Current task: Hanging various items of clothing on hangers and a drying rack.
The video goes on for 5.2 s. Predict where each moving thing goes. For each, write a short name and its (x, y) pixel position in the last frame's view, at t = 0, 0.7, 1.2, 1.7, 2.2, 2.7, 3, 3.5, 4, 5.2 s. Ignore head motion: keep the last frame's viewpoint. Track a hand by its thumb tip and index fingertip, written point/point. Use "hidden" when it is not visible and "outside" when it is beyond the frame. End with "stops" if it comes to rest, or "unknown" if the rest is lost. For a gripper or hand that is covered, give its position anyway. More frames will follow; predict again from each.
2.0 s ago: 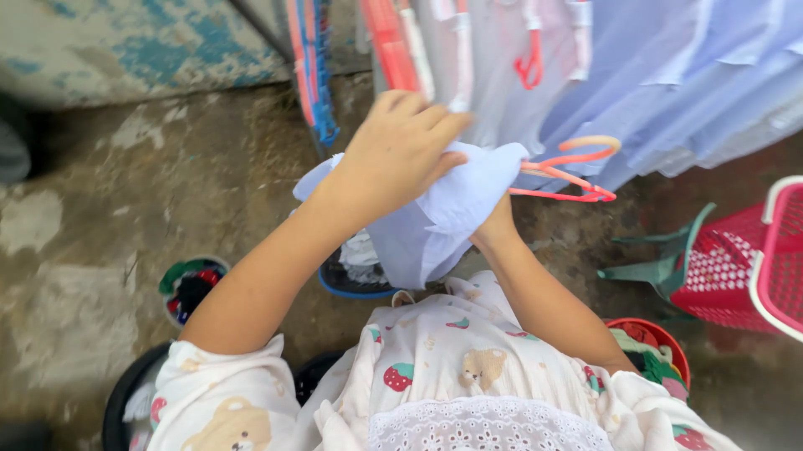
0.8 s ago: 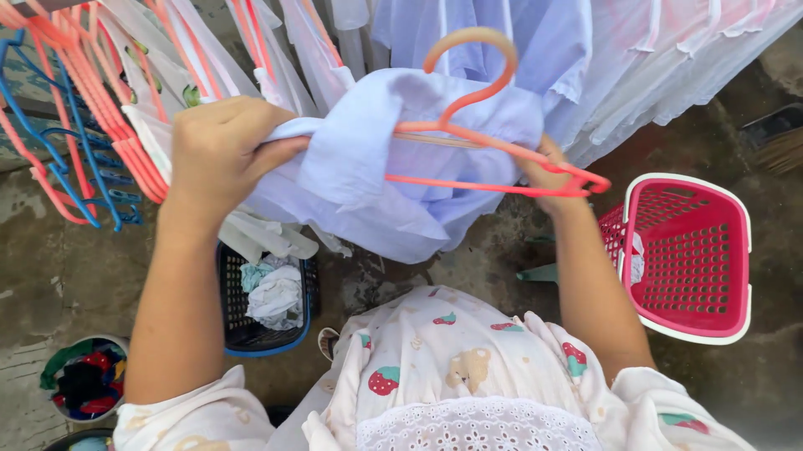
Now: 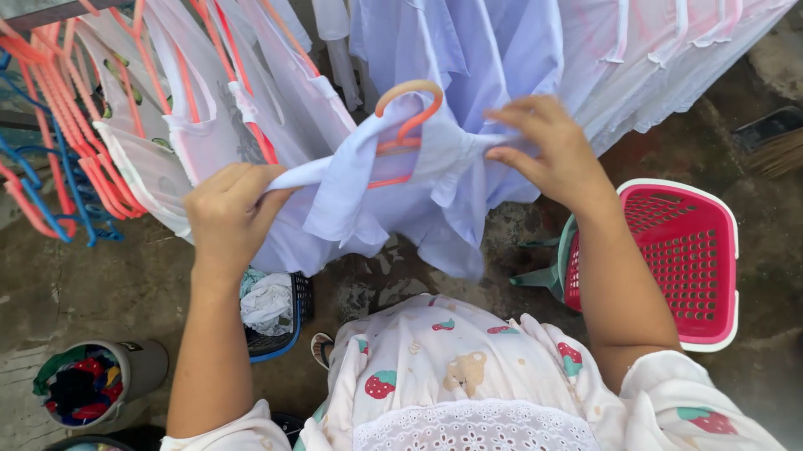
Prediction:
light blue collared shirt: (401, 182) (367, 214) (329, 235) (370, 203) (368, 88) (366, 81) (373, 83) (365, 84) stops
coral plastic hanger: (399, 144) (331, 185) (331, 163) (361, 128) (336, 15) outside outside outside hidden hidden
left hand: (295, 182)/(282, 171) (317, 214)/(299, 210) (293, 267)/(292, 250) (371, 225)/(357, 214) (372, 89)/(371, 100) (348, 14)/(352, 22) (356, 27)/(359, 33) (364, 67)/(348, 54) (503, 108)/(511, 89) (661, 230)/(667, 226)
right hand: (490, 152)/(492, 118) (411, 173)/(408, 162) (384, 163)/(375, 145) (401, 126)/(401, 101) (397, 156)/(396, 126) (384, 115)/(381, 78) (385, 131)/(384, 95) (385, 154)/(385, 118) (477, 146)/(490, 119) (579, 279)/(584, 274)

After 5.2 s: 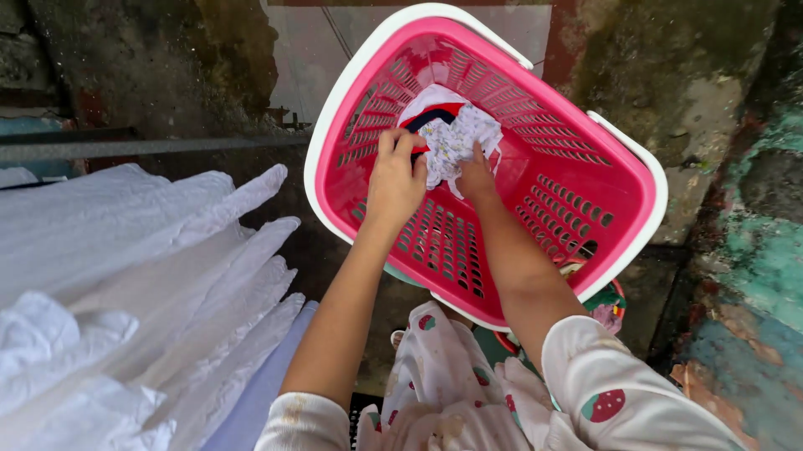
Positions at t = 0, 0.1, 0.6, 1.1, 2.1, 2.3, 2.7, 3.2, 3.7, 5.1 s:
white shorts with red trim: (429, 110) (429, 110) (429, 110) (416, 133) outside outside outside outside outside outside
small white patterned garment: (462, 140) (458, 147) (415, 189) (393, 211) outside outside outside outside hidden hidden
left hand: (421, 160)/(420, 144) (418, 163)/(415, 144) (411, 196)/(403, 165) (377, 252)/(364, 214) outside outside outside outside outside outside
right hand: (459, 177)/(456, 162) (459, 172)/(458, 164) (463, 150)/(459, 136) (424, 166)/(421, 149) outside outside outside outside outside outside

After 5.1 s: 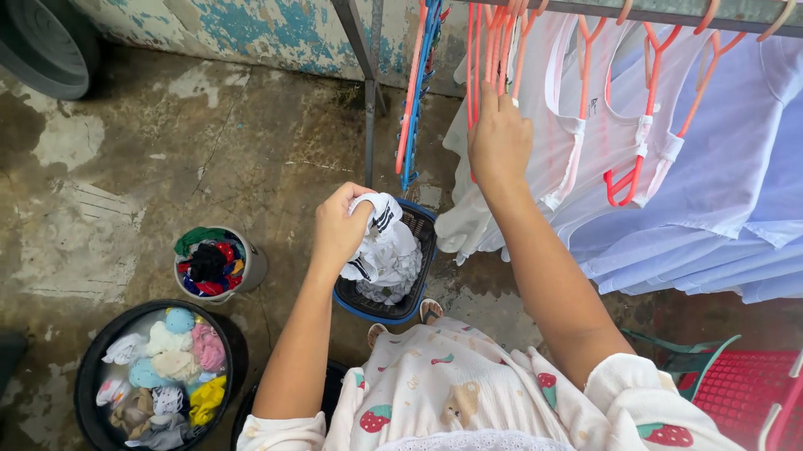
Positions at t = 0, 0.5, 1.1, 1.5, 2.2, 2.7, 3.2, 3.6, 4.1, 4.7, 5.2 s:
white shorts with red trim: (376, 241) (371, 254) (357, 248) (355, 248) (391, 238) (366, 245) (287, 261) (241, 302) (220, 364) (189, 354) (183, 386)
bunch of coral hangers: (498, 56) (504, 52) (395, 86) (376, 69) stops
coral plastic hanger: hidden (504, 94) (504, 94) (504, 94) (479, 85) (451, 148) (374, 242) (356, 244) (284, 285) (276, 268) (222, 292)
left hand: (369, 201)/(372, 196) (359, 210)/(364, 204) (344, 215)/(351, 208) (345, 216)/(351, 207) (388, 207)/(386, 189) (358, 191)/(352, 180) (260, 215)/(271, 214) (201, 258)/(218, 234) (181, 334)/(177, 320) (118, 379)/(88, 339) (139, 342)/(145, 317)
right hand: (483, 122)/(488, 83) (469, 98)/(502, 54) (393, 78)/(413, 34) (376, 73)/(390, 44) (492, 62)/(498, 35) (452, 122)/(446, 128) (392, 216)/(376, 213) (289, 266)/(289, 261) (193, 318)/(184, 312) (208, 293)/(208, 290) (174, 310)/(159, 292)

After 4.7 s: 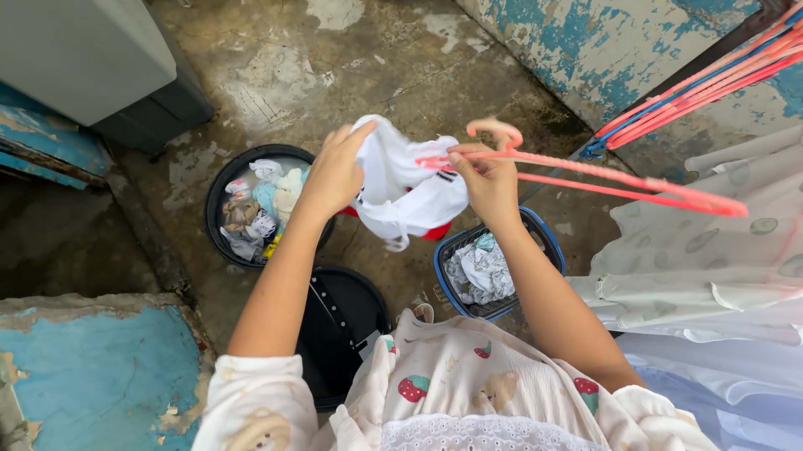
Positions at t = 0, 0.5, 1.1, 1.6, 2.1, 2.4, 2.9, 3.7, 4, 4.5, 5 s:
white shorts with red trim: (404, 188) (391, 203) (390, 178) (406, 178) (457, 166) (516, 198) (617, 237) outside outside outside outside
coral plastic hanger: (552, 173) (509, 157) (467, 129) (419, 144) (474, 134) (541, 161) (692, 171) outside outside hidden hidden
left hand: (354, 165)/(370, 123) (400, 150)/(419, 137) (351, 123)/(369, 111) (318, 135)/(335, 127) (368, 122)/(394, 111) (419, 164)/(438, 136) (576, 222)/(588, 207) outside outside outside outside
right hand: (452, 158)/(451, 157) (430, 150)/(429, 130) (453, 187)/(438, 170) (524, 189)/(494, 155) (553, 171)/(555, 144) (616, 194)/(622, 171) (752, 210)/(783, 190) outside outside outside outside

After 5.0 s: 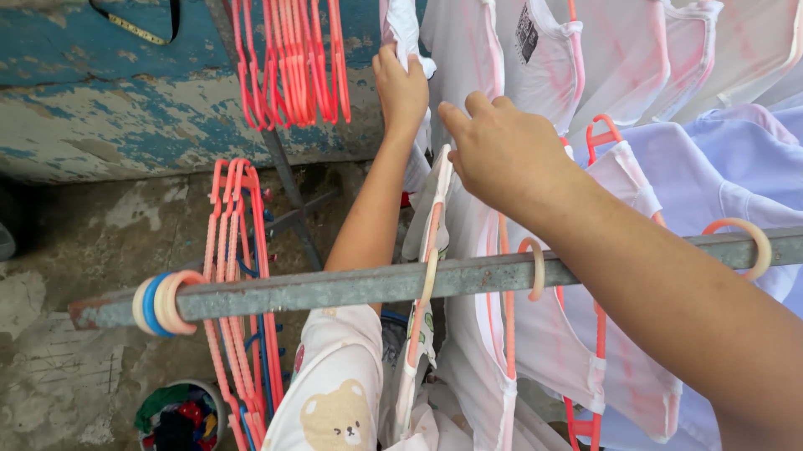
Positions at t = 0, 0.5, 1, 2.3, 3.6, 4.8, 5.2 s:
white shorts with red trim: (408, 56) (393, 110) (393, 110) hidden hidden hidden hidden
small white patterned garment: hidden hidden hidden (362, 366) outside outside outside
black basket with blue handles: outside outside outside (350, 375) outside outside outside
left hand: (414, 54)/(397, 42) (407, 159)/(389, 131) (358, 413)/(349, 387) (338, 423)/(344, 422) outside outside outside
right hand: (453, 158)/(451, 115) (439, 177)/(432, 121) unknown

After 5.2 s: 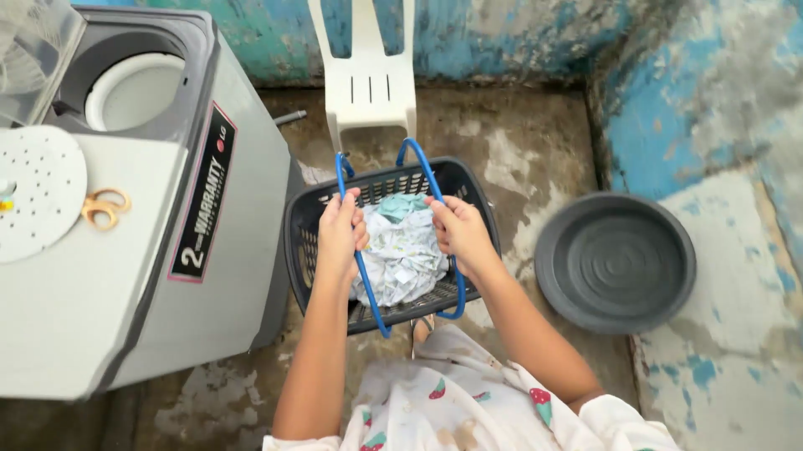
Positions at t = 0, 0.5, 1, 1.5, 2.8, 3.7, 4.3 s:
small white patterned garment: (401, 254) (366, 62) outside outside outside outside outside
black basket with blue handles: (393, 244) (355, 34) outside outside stops
left hand: (349, 192)/(360, 191) (336, 3)/(342, 5) outside outside (358, 54)/(347, 58) outside outside
right hand: (434, 205)/(426, 204) (409, 16)/(404, 21) outside outside outside outside outside

